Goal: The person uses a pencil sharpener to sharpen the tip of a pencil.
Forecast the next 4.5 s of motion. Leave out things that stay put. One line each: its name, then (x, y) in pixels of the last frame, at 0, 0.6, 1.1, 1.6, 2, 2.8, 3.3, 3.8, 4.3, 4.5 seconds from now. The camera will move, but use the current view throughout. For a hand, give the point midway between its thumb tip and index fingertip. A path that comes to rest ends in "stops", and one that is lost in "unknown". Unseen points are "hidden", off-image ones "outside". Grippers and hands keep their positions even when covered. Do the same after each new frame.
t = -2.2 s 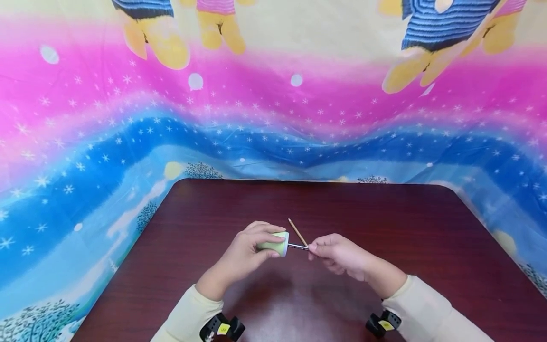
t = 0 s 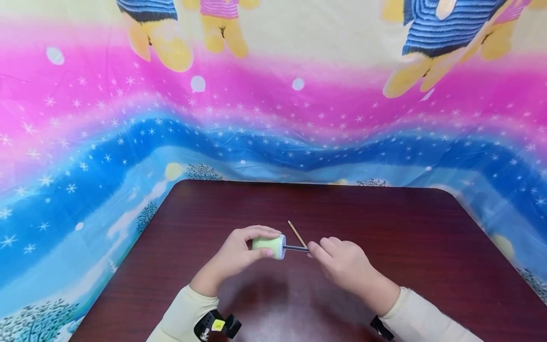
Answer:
right hand: (313, 249) (310, 259) (310, 246) (316, 247) (314, 260) (315, 250) (312, 261) (307, 247) (312, 260) (314, 264)

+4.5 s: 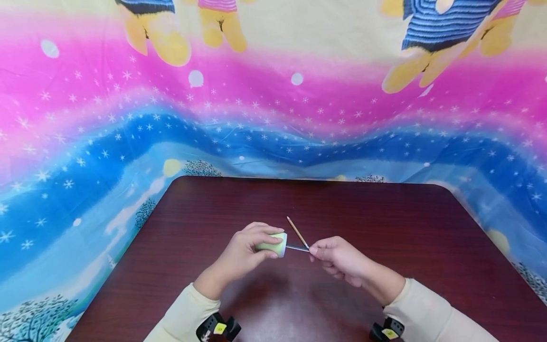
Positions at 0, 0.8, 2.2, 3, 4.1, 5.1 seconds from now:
right hand: (313, 259) (312, 251) (310, 256) (312, 248) stops

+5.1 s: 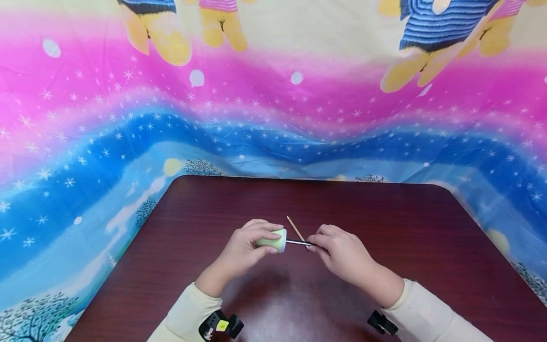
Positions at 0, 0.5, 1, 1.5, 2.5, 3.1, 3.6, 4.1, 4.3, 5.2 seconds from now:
green and white pencil sharpener: (272, 239) (273, 243) (273, 242) (271, 239) (253, 228) stops
black pencil: (305, 243) (306, 249) (305, 247) (305, 245) (316, 236) (321, 227) (324, 225) (328, 222) (329, 223) (330, 227)
left hand: (283, 244) (283, 248) (282, 246) (281, 243) (263, 232) stops
right hand: (312, 247) (311, 253) (311, 252) (312, 250) (326, 241) (330, 235) (332, 232) (335, 230) (335, 231) (337, 237)

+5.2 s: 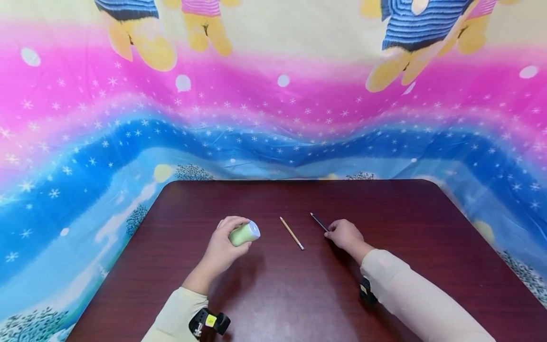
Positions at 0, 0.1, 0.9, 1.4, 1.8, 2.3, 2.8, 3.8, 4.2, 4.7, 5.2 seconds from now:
green and white pencil sharpener: (244, 234) (244, 234) (244, 234) (243, 233) (243, 232) (243, 229) (242, 229) (248, 229) (255, 228) (256, 229) hidden

